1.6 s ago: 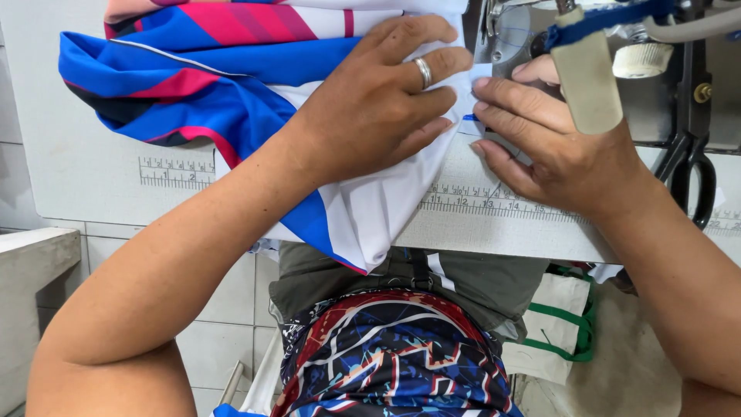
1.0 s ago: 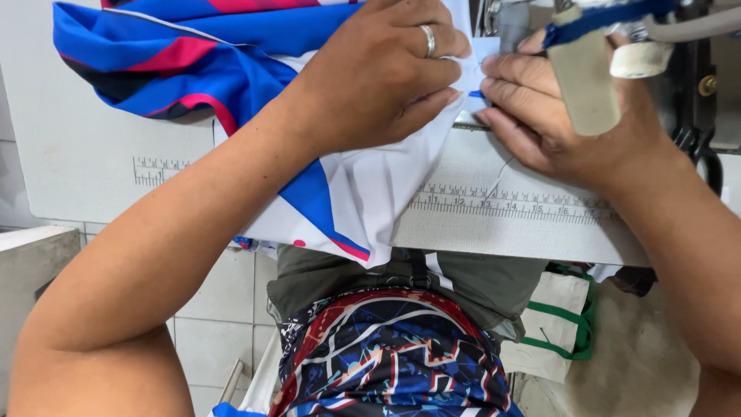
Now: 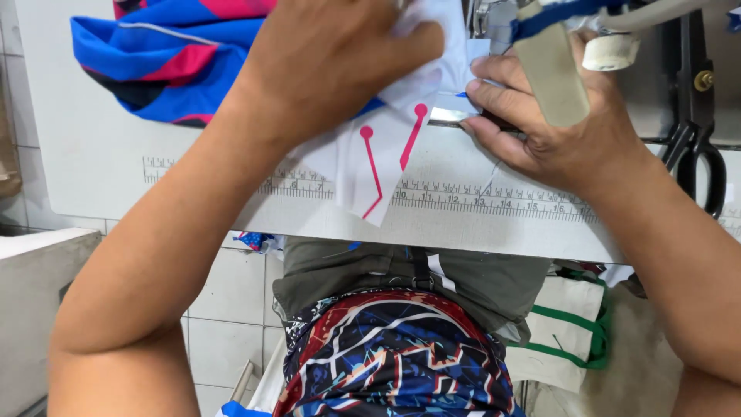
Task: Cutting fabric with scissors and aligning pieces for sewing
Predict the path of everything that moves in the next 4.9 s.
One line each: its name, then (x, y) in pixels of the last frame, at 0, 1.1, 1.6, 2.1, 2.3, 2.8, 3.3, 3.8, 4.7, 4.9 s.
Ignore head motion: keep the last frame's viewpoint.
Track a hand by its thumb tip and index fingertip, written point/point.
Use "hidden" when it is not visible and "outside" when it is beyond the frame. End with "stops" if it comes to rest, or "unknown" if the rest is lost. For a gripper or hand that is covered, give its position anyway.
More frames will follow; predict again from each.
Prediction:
blue, pink and white jersey fabric: (261, 58) (285, 71) (270, 50) (264, 50) (257, 46) (250, 52) (246, 59) (245, 60) (246, 69) (246, 67)
left hand: (404, 31)/(408, 37) (455, 69)/(425, 92) (306, 112)/(311, 113) (451, 67)/(427, 79) (446, 68)/(420, 86) (449, 105)/(426, 94) (441, 85)/(413, 96) (433, 78)/(412, 94) unknown
right hand: (462, 115)/(477, 92) (465, 90)/(468, 78) (464, 88)/(464, 85) (466, 88)/(467, 81) (466, 90)/(466, 81) (476, 87)/(488, 89) (431, 177)/(447, 125) (409, 187)/(440, 130) (451, 141)/(452, 120) (476, 128)/(463, 117)

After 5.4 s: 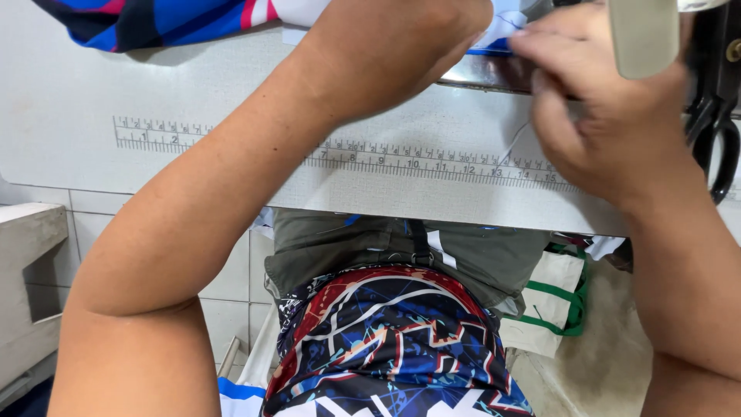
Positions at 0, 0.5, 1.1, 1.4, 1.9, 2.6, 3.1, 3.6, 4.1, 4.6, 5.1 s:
blue, pink and white jersey fabric: (249, 12) (254, 10) (203, 77) (231, 83) (225, 80) (247, 90) (249, 91) (251, 91) stops
left hand: (451, 11)/(434, 38) (467, 33)/(445, 35) (390, 124)/(374, 138) (426, 129)/(403, 144) (384, 101)/(386, 88) (423, 155)/(397, 153) (398, 139)/(404, 162) (390, 134)/(394, 150) (388, 135)/(391, 159) (388, 133)/(388, 153) (391, 142)/(402, 157)
right hand: (552, 63)/(515, 43) (527, 74)/(489, 51) (448, 149)/(408, 145) (481, 150)/(437, 154) (480, 145)/(442, 151) (457, 180)/(430, 180) (451, 166)/(437, 160) (433, 133)/(438, 149) (429, 152)/(422, 145) (441, 148)/(423, 140) (450, 148)/(427, 168)

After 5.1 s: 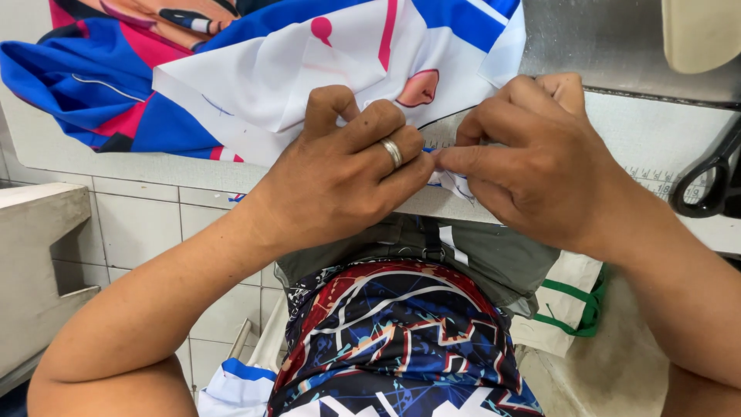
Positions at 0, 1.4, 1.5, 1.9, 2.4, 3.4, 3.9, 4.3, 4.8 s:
left hand: (403, 138)/(414, 155) (419, 166)/(402, 148) (420, 167)/(413, 141) (414, 137)/(417, 159) (420, 138)/(418, 157) (417, 136)/(422, 158) (414, 134)/(426, 147) (417, 133)/(417, 156) (417, 154)/(404, 179)
right hand: (467, 145)/(441, 165) (444, 162)/(469, 173) (443, 162)/(469, 171) (451, 167)/(463, 169) (468, 152)/(458, 152) (448, 156)/(478, 163) (472, 154)/(464, 165) (447, 161)/(460, 155) (437, 146)/(459, 162)

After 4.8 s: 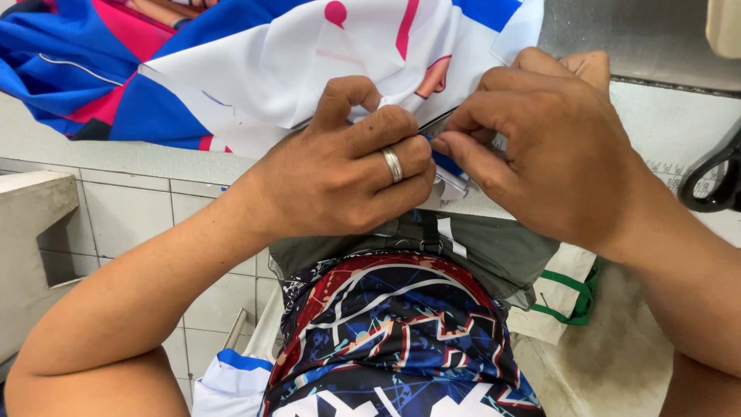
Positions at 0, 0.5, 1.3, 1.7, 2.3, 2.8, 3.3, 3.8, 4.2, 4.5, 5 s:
left hand: (423, 146)/(408, 172) (431, 148)/(418, 163) (432, 146)/(418, 161) (432, 145)/(420, 164) (431, 158)/(423, 168) (421, 128)/(427, 145) (423, 133)/(423, 134) (431, 141)/(433, 149) (426, 139)/(430, 151) (433, 143)/(423, 146) (462, 96)/(437, 112)
right hand: (442, 136)/(465, 154) (460, 164)/(459, 163) (452, 128)/(457, 135) (455, 140)/(452, 158) (462, 133)/(445, 157) (470, 141)/(461, 166) (457, 173)/(476, 157) (458, 151)/(464, 154) (461, 152)/(457, 150) (471, 171)/(465, 160) (502, 138)/(512, 132)

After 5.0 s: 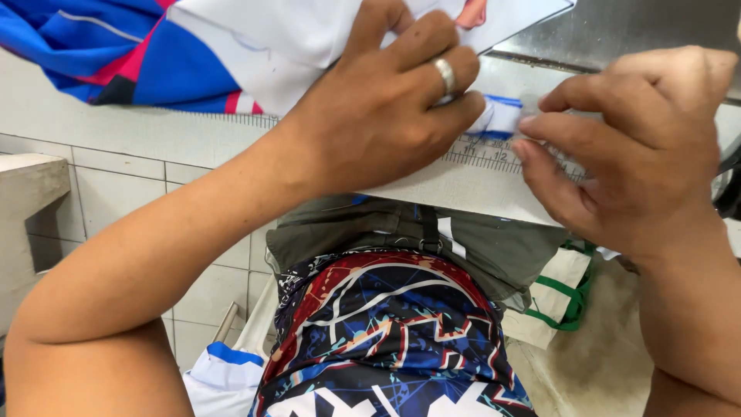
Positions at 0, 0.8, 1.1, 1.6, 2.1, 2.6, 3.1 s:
blue, pink and white jersey fabric: (278, 49) (257, 18) (258, 21) outside outside outside outside
left hand: (477, 89)/(450, 104) (502, 41)/outside (485, 56)/(481, 53) (496, 42)/(491, 32) (514, 4)/(496, 14) outside outside/(506, 16)
right hand: (513, 135)/(523, 129) (510, 110)/(524, 83) (515, 97)/(530, 70) (542, 70)/(543, 47) (546, 69)/(549, 41) (548, 72)/(550, 42) (555, 57)/(560, 39)

